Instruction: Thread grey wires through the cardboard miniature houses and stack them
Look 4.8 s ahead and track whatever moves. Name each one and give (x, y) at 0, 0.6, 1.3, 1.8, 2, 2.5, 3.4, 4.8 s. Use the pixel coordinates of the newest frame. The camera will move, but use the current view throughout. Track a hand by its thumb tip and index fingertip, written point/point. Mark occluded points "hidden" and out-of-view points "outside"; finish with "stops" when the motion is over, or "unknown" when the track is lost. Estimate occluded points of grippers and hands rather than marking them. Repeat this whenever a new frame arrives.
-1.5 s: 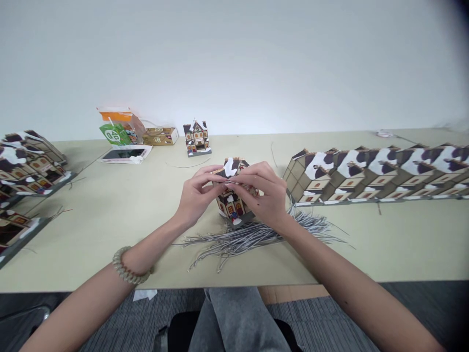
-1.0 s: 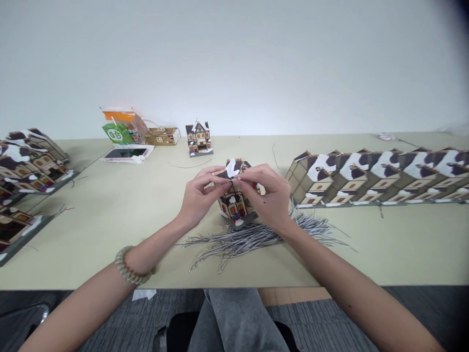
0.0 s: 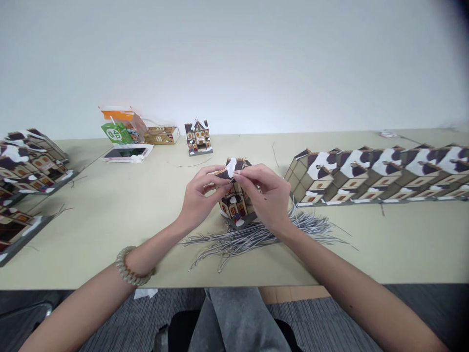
left hand: (230, 187)/(231, 186) (230, 186)/(230, 187) (230, 187)/(230, 187) (230, 186)/(230, 188) (228, 185)/(229, 186) (228, 186)/(229, 186) (228, 193)/(231, 176) (225, 191)/(227, 175)
right hand: (238, 176)/(234, 179) (238, 176)/(235, 179) (240, 176)/(235, 180) (239, 176)/(236, 181) (238, 176)/(234, 178) (239, 177)/(237, 173) (232, 184)/(224, 188) (228, 191)/(221, 185)

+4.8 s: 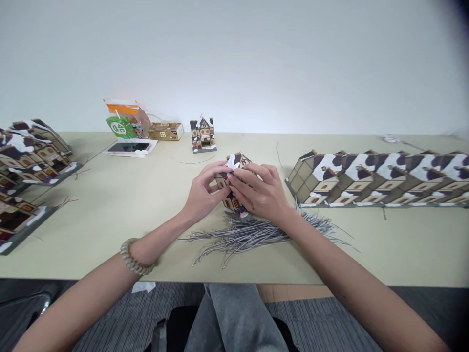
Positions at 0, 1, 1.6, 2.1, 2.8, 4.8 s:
cardboard miniature house: (234, 189) (237, 188) (224, 174) (214, 161) (211, 160) (107, 194)
thin grey wire: hidden hidden (249, 180) (239, 165) (232, 163) (142, 212)
left hand: (231, 188)/(233, 172) (233, 176)/(230, 166) (206, 162)/(200, 154) (192, 154)/(188, 145) (191, 154)/(185, 146) (96, 187)/(69, 162)
right hand: (234, 188)/(227, 181) (251, 181)/(237, 172) (246, 180)/(251, 183) (245, 174)/(248, 169) (243, 178)/(242, 186) (235, 189)/(233, 193)

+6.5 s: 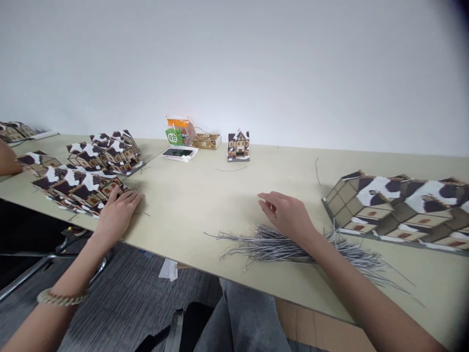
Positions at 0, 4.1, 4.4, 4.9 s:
cardboard miniature house: (101, 194) (116, 187) stops
cardboard miniature house: (355, 204) (367, 197) (352, 180) (300, 152)
thin grey wire: (142, 213) (138, 201) stops
left hand: (132, 204)/(140, 197) (395, 210)/(350, 155) (374, 181)/(331, 140) (300, 149)/(286, 121)
right hand: (263, 202)/(259, 200) (269, 198)/(266, 200) (256, 217)/(258, 216) (267, 233)/(270, 233)

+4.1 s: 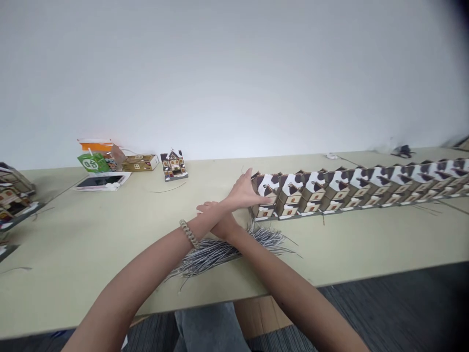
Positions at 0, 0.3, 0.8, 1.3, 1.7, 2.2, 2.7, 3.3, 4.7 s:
cardboard miniature house: (263, 196) (250, 186) (212, 171) (175, 202) (171, 205) (172, 203) (172, 203) (174, 203) (192, 211)
thin grey wire: hidden hidden hidden (205, 198) (201, 188) (207, 186) (207, 191) (216, 190) (227, 187)
left hand: (275, 202)/(251, 167) (257, 185)/(236, 158) (206, 170)/(198, 147) (170, 202)/(167, 173) (165, 194)/(170, 177) (183, 207)/(188, 206) (185, 211)/(189, 213) (181, 204)/(164, 184) (186, 207)/(188, 194)
right hand: (201, 214)/(199, 217) (188, 237)/(191, 235) (199, 249)/(202, 248) (222, 174)/(225, 178) (219, 176)/(223, 180) (231, 171)/(233, 175) (188, 205)/(192, 205) (197, 198)/(200, 201) (196, 199)/(196, 203)

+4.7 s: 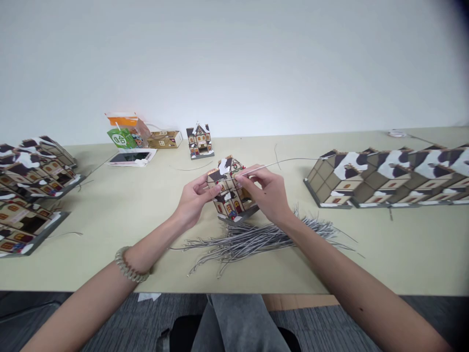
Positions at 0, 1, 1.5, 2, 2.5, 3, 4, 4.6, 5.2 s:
thin grey wire: (278, 162) (282, 188) (270, 222) (274, 221) (270, 192) (275, 201) (249, 192) (245, 182) (245, 182)
left hand: (224, 186)/(222, 171) (229, 192)/(222, 169) (230, 198)/(229, 170) (240, 200)/(242, 197) (229, 185)/(229, 185) (229, 186)/(232, 185) (226, 188)/(229, 184) (224, 187)/(226, 186) (225, 187)/(226, 186)
right hand: (237, 177)/(236, 181) (233, 184)/(231, 188) (231, 190)/(225, 193) (236, 190)/(223, 192) (235, 189)/(231, 186) (247, 181)/(236, 177) (232, 187)/(231, 192) (239, 184)/(238, 184) (239, 183)/(236, 185)

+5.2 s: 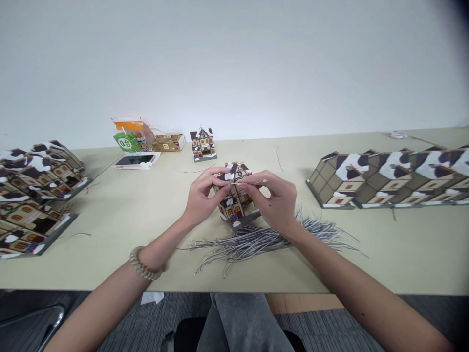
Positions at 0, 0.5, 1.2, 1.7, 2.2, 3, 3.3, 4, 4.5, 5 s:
thin grey wire: (249, 183) (247, 183) (247, 184) (245, 184) (240, 188) (241, 179) stops
right hand: (244, 184)/(241, 186) (241, 184)/(239, 187) (240, 185)/(238, 186) (238, 186)/(237, 187) (235, 188)/(232, 192) (243, 183)/(239, 183) (244, 182)/(240, 182) (244, 181)/(242, 185) (245, 181)/(243, 185) (244, 182)/(241, 174)

